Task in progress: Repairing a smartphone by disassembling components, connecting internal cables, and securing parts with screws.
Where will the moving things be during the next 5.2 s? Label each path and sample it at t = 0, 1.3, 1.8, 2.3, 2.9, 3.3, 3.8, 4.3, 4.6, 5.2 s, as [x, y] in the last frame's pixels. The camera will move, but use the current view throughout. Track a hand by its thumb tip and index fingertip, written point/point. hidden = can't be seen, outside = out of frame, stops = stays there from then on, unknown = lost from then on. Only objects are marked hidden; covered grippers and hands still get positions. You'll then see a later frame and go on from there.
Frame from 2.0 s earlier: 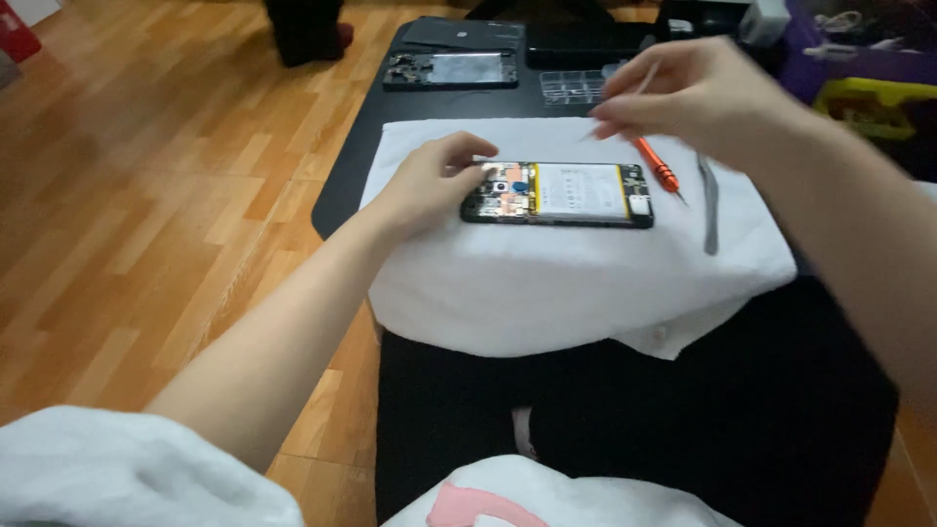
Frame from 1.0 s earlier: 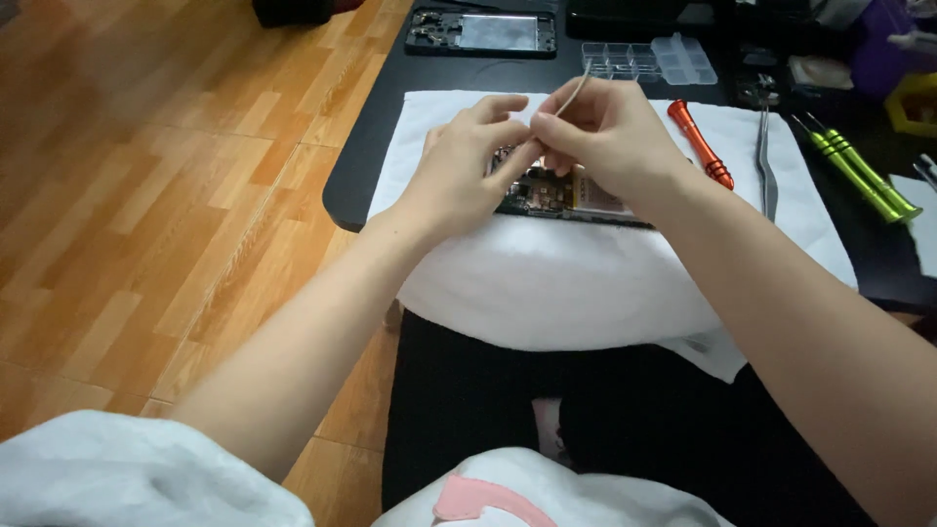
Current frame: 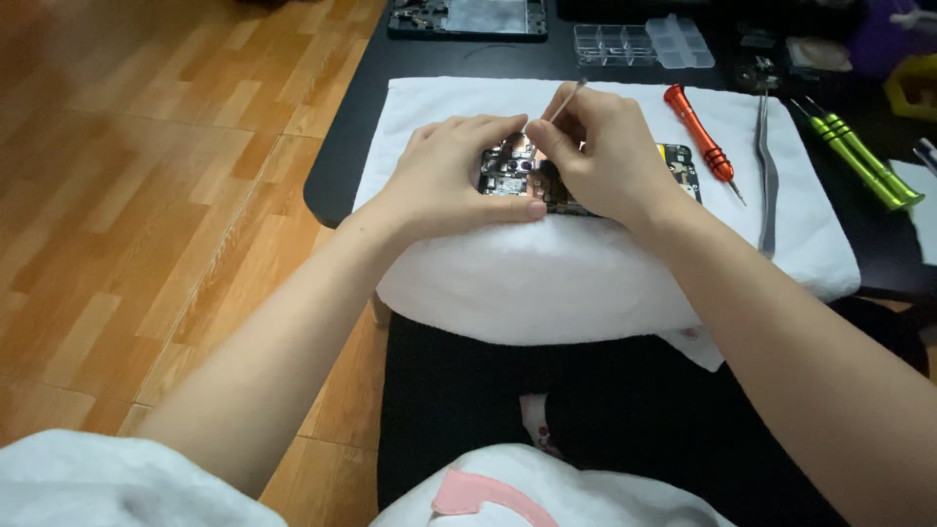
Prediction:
white cotton swab: [556, 111] [552, 113] [550, 107] [544, 114] [545, 116] [592, 103] outside outside stops
left hand: [539, 208]/[529, 118] [551, 216]/[524, 119] [540, 206]/[513, 98] [541, 207]/[503, 84] [539, 208]/[504, 86] [547, 143]/[496, 70] [801, 105]/[768, 65] [618, 23]/[624, 14] outside outside
right hand: [534, 125]/[548, 146] [532, 124]/[543, 141] [521, 120]/[541, 143] [525, 127]/[539, 148] [525, 130]/[537, 150] [567, 76]/[579, 109] [930, 174]/outside [362, 310]/[272, 172] [216, 514]/[162, 469] [546, 72]/[531, 56]

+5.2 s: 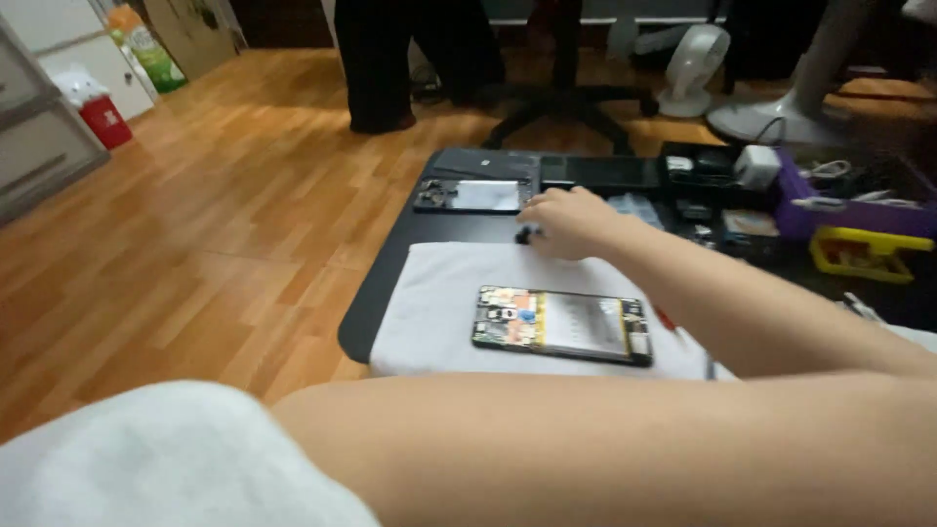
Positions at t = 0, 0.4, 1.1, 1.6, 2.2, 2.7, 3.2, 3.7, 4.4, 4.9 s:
black phone midframe with silver panel: [474, 196] [477, 179] [504, 223] [559, 300] [547, 327] [556, 343] stops
left hand: [864, 307]/[866, 200] [828, 241]/[828, 165] [419, 242]/[403, 190] [451, 273]/[454, 260] [462, 298]/[475, 301] [467, 295]/[468, 298] [479, 301]/[477, 304] [470, 316]/[477, 290] [481, 289]/[483, 283] [471, 309]/[473, 283]
right hand: [533, 236]/[522, 223] [535, 202]/[530, 201] [602, 229]/[600, 241] [648, 254]/[651, 257] [634, 277]/[626, 280] [613, 386]/[611, 298] [629, 382]/[631, 299] [629, 377]/[628, 291] [633, 387]/[625, 291] [638, 395]/[627, 286]

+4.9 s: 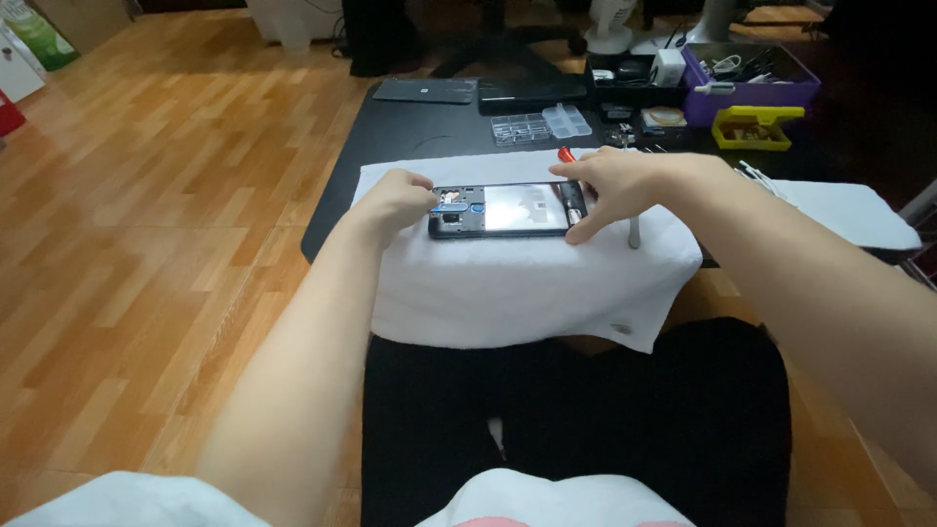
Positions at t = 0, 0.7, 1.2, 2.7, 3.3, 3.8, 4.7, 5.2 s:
opened phone body with battery and circuit board: [505, 217] [505, 217] [505, 217] [505, 217] [505, 217] [514, 215] [501, 218] [411, 169]
black phone midframe with silver panel: [507, 209] [517, 209] [506, 215] [646, 143] [645, 151] [636, 175] [639, 196] [631, 192]
left hand: [426, 210]/[425, 194] [507, 246]/[469, 184] [452, 205]/[447, 188] [571, 241]/[544, 198] [571, 229]/[548, 169] [546, 243]/[529, 180] [540, 216]/[508, 194] [428, 146]/[407, 155]
right hand: [572, 246]/[557, 167] [558, 241]/[554, 177] [466, 246]/[477, 183] [701, 95]/[617, 96] [705, 89]/[617, 99] [663, 128]/[651, 147] [668, 172]/[651, 167] [655, 166]/[661, 153]

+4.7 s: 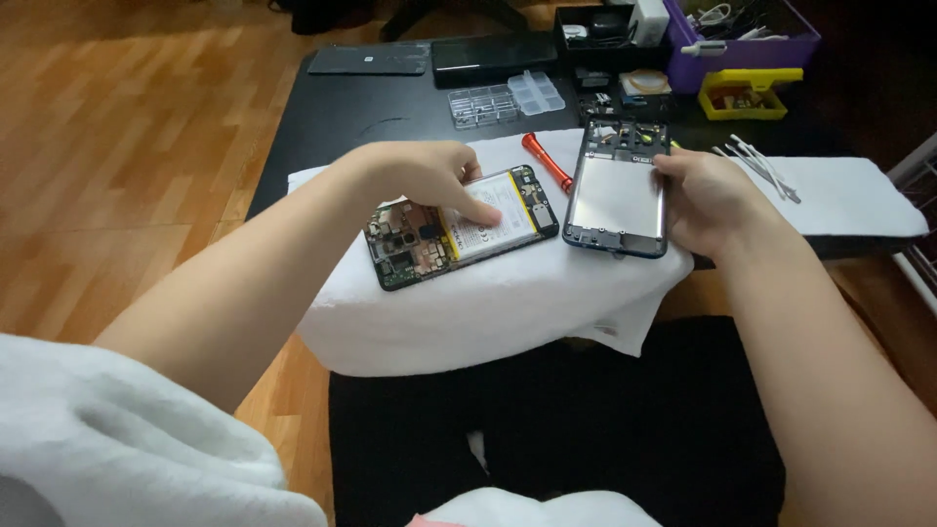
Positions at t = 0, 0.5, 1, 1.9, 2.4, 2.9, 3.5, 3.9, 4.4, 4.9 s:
opened phone body with battery and circuit board: [461, 227] [352, 166] [331, 162] stops
black phone midframe with silver panel: [619, 187] [610, 183] [502, 211] [502, 213] [500, 207] [498, 214] [485, 223] [462, 225] stops
left hand: [506, 226]/[468, 195] [370, 137]/[346, 150] [339, 138]/[313, 148] [319, 129]/[340, 120] [521, 195]/[515, 170] [518, 194]/[523, 172] [522, 180]/[518, 166] [495, 251]/[498, 253] [504, 238]/[495, 253] [509, 238]/[503, 249]
right hand: [652, 159]/[631, 151] [637, 155]/[643, 134] [513, 173]/[524, 141] [528, 183]/[526, 182] [360, 458]/[274, 361] outside [670, 129]/[668, 125] [659, 103]/[670, 99] [631, 112]/[633, 101] [624, 106]/[621, 93]

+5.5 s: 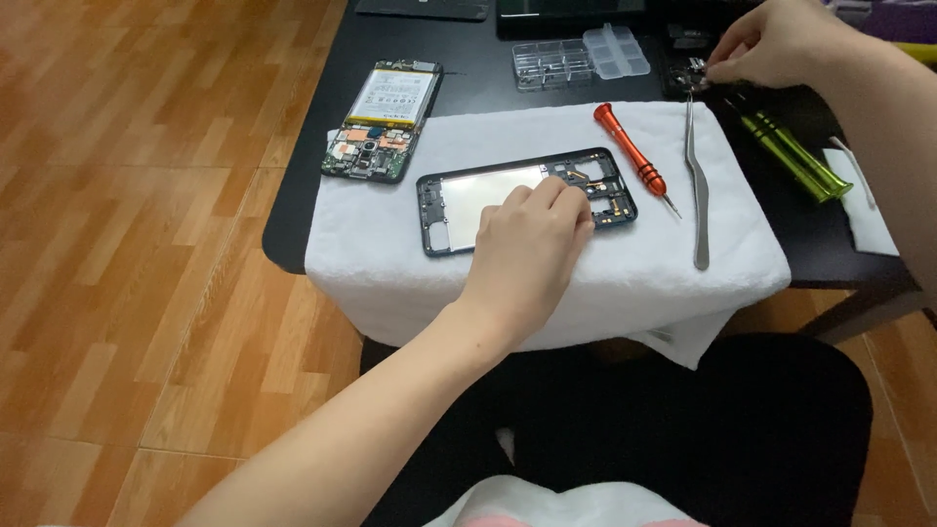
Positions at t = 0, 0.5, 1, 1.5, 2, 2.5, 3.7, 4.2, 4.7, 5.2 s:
tiny metal phone part: hidden [705, 65] [640, 134] [597, 175] [591, 173] [595, 182] [597, 178] [602, 171] [597, 184] [594, 185]
left hand: [582, 220]/[576, 231] [583, 227]/[577, 232] [582, 223]/[573, 226] [566, 178]/[575, 183] [576, 181]/[588, 162] [569, 186]/[590, 194] [610, 195]/[598, 176] [609, 198]/[600, 183] stops
right hand: [706, 74]/[712, 70] [710, 58]/[715, 59] [645, 126]/[642, 126] [605, 179]/[608, 185] [609, 171]/[607, 178] [609, 174]/[609, 187] [611, 184]/[614, 154] [619, 172]/[615, 163] [624, 185]/[606, 183] [626, 187]/[605, 185]

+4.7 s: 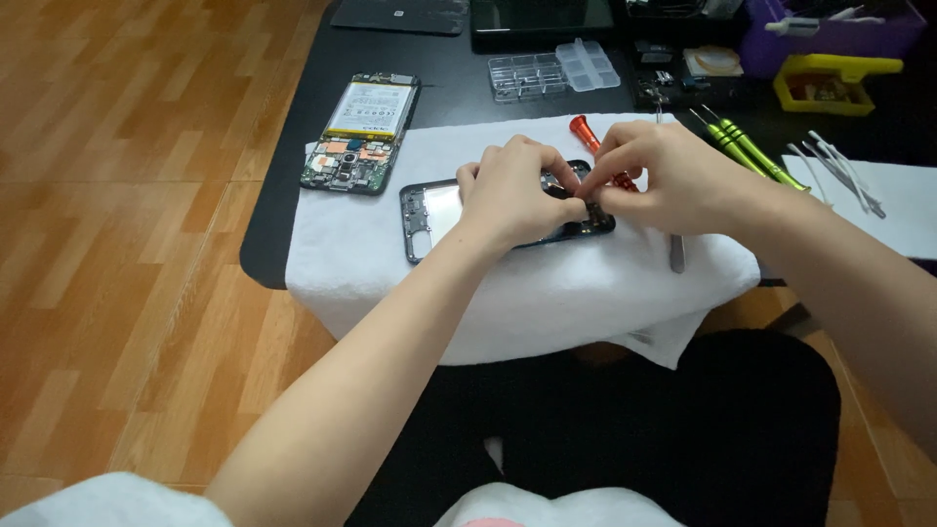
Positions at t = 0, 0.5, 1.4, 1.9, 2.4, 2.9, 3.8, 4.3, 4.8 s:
orange screwdriver: [608, 161] [608, 161] [608, 161] [609, 163] [623, 29] [568, 29] [569, 29] [656, 72] [675, 134]
tiny screw: hidden hidden hidden hidden hidden hidden hidden [590, 119] [595, 185]
right hand: [599, 194]/[581, 194] [601, 197]/[580, 195] [618, 172]/[617, 159] [616, 187]/[616, 174] [580, 52]/[590, 53] [545, 47]/[555, 44] [548, 45]/[556, 39] [622, 77]/[630, 91] [613, 160]/[616, 158]

